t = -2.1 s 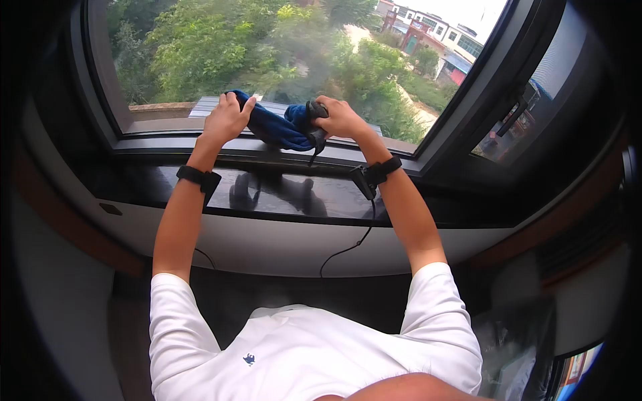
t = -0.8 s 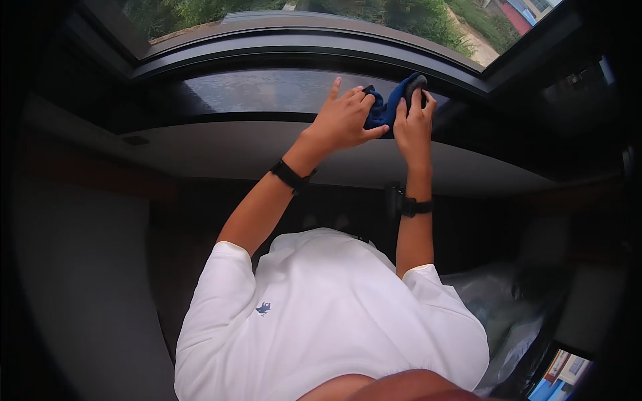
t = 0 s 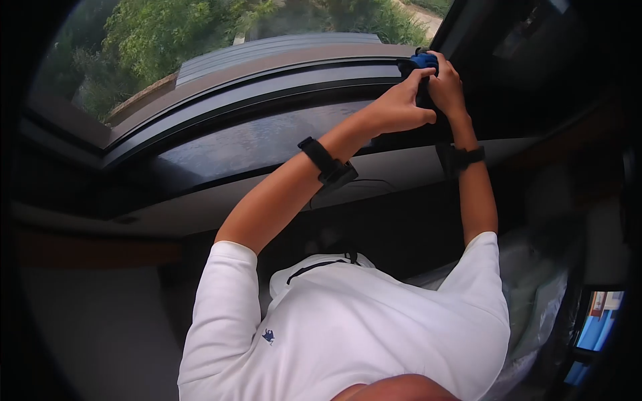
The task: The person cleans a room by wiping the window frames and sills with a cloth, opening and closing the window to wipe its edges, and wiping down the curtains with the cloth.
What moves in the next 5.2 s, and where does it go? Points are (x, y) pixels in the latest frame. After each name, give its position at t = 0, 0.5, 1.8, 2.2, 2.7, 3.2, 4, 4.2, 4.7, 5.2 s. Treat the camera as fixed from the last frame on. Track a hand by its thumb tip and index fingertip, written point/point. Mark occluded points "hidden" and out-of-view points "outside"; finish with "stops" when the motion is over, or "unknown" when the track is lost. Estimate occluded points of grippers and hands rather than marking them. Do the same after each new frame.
blue cleaning cloth: (422, 65) (345, 68) (359, 54) (332, 57) (389, 54) (424, 71) (333, 60) (328, 59) (405, 63) (464, 79)
left hand: (434, 110)/(433, 70) (338, 85)/(343, 51) (347, 67)/(343, 51) (316, 65)/(307, 55) (379, 65)/(368, 60) (419, 78)/(414, 66) (322, 85)/(302, 52) (330, 77)/(296, 51) (401, 75)/(389, 58) (458, 92)/(451, 78)
right hand: (422, 66)/(427, 51) (347, 81)/(348, 54) (363, 64)/(361, 45) (337, 64)/(337, 50) (410, 67)/(410, 54) (432, 74)/(438, 64) (348, 77)/(352, 55) (354, 74)/(352, 55) (422, 65)/(417, 55) (472, 85)/(471, 74)

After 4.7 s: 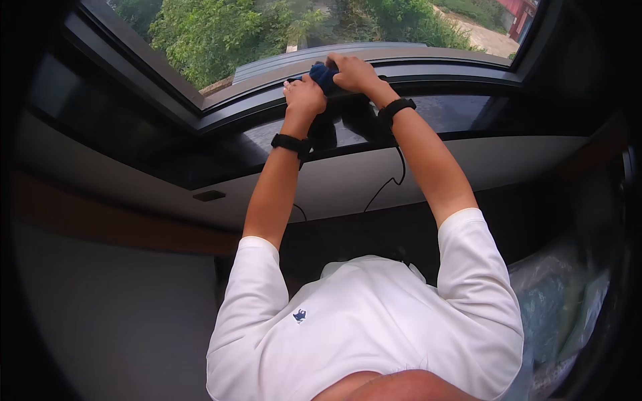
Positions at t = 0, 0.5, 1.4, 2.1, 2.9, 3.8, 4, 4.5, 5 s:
blue cleaning cloth: (322, 76) (414, 65) (227, 118) (316, 142) (491, 155) (397, 122) (450, 110) (401, 111) (499, 104)
left hand: (323, 92)/(306, 77) (411, 85)/(398, 70) (218, 142)/(207, 133) (333, 161)/(318, 133) (483, 147)/(490, 116) (381, 126)/(391, 90) (431, 119)/(445, 86) (386, 137)/(391, 94) (496, 137)/(499, 101)
right hand: (341, 70)/(333, 60) (427, 70)/(422, 56) (231, 131)/(225, 123) (344, 150)/(336, 139) (482, 163)/(489, 160) (412, 116)/(408, 117) (443, 112)/(451, 115) (393, 119)/(403, 117) (501, 110)/(505, 109)

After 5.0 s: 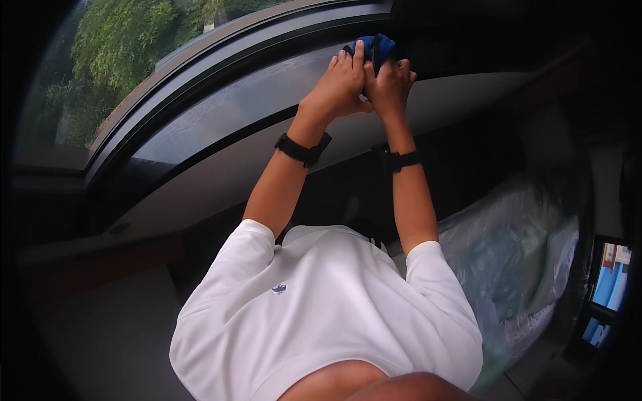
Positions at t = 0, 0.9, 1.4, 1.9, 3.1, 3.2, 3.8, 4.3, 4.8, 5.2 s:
blue cleaning cloth: (374, 52) (248, 86) (355, 48) (489, 45) (531, 61) (528, 59) (477, 44) (544, 80) (555, 150) (567, 155)
left hand: (374, 97)/(374, 49) (253, 140)/(231, 109) (360, 89)/(353, 51) (465, 71)/(468, 48) (520, 70)/(518, 64) (512, 70)/(511, 63) (473, 70)/(471, 51) (534, 84)/(538, 80) (558, 152)/(558, 140) (571, 155)/(572, 157)
right hand: (375, 60)/(387, 57) (235, 111)/(250, 102) (361, 60)/(372, 56) (472, 52)/(479, 53) (523, 61)/(527, 66) (514, 57)/(518, 63) (480, 54)/(484, 53) (538, 78)/(540, 87) (559, 150)/(550, 150) (575, 157)/(569, 154)

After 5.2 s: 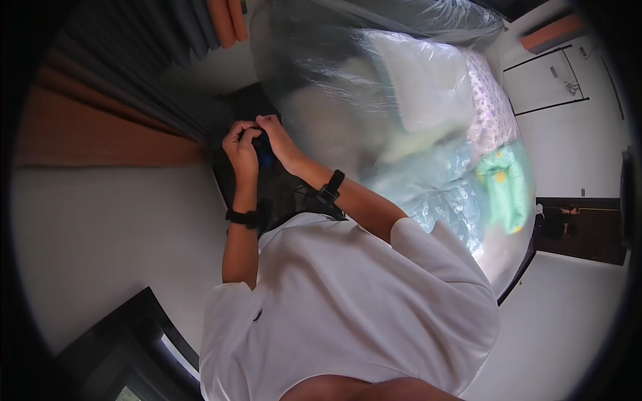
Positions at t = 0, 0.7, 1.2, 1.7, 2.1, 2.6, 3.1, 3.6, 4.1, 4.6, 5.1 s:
blue cleaning cloth: (261, 148) (416, 103) (401, 97) (408, 40) outside outside outside outside outside outside outside
left hand: (259, 131)/(261, 126) (294, 100)/(286, 100) (332, 64)/(334, 50) (301, 79)/(300, 74) outside outside outside outside outside outside outside
right hand: (261, 119)/(256, 123) (431, 96)/(413, 87) (418, 88)/(409, 82) (417, 26)/(434, 33) unknown

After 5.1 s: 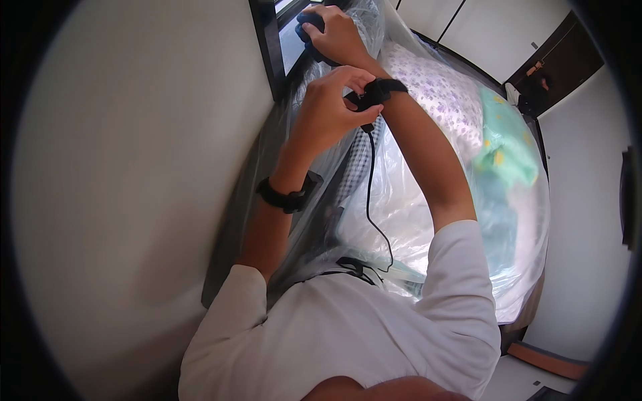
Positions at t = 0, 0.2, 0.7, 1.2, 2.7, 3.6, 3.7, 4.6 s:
blue cleaning cloth: (311, 30) (314, 28) (298, 33) (283, 50) (283, 67) (284, 59) (289, 59) (297, 63)
left hand: (378, 106)/(371, 79) (381, 118)/(372, 89) (339, 48)/(331, 34) (280, 14)/outside (287, 10)/(293, 15) (286, 15)/(291, 19) (281, 17)/(291, 19) (303, 79)/(280, 55)
right hand: (311, 22)/(311, 12) (310, 17)/(313, 3) (292, 36)/(296, 25) (288, 42)/(283, 30) (287, 58)/(281, 60) (288, 57)/(284, 58) (293, 63)/(289, 63) (280, 55)/(293, 42)

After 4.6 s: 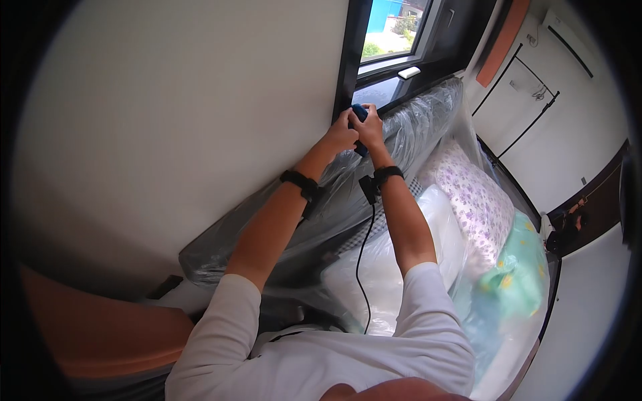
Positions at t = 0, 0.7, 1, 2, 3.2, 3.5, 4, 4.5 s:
blue cleaning cloth: (358, 120) (348, 131) (258, 157) (171, 383) (139, 256) (55, 224) (165, 273) (76, 237)
orange and gray curtain: (100, 336) (100, 336) (100, 336) (80, 286) (114, 217) (129, 225) (140, 220) (134, 236)
left hand: (356, 134)/(348, 108) (341, 149)/(346, 124) (270, 185)/(233, 142) (118, 349)/(89, 340) (40, 252)/(26, 235) (45, 205)/(30, 186) (38, 225)/(22, 209) unknown
right hand: (348, 108)/(363, 104) (339, 121)/(353, 110) (252, 118)/(242, 120) (180, 397)/(155, 338) (139, 262)/(122, 236) (54, 236)/(40, 199) (170, 272)/(153, 255) (95, 261)/(78, 241)

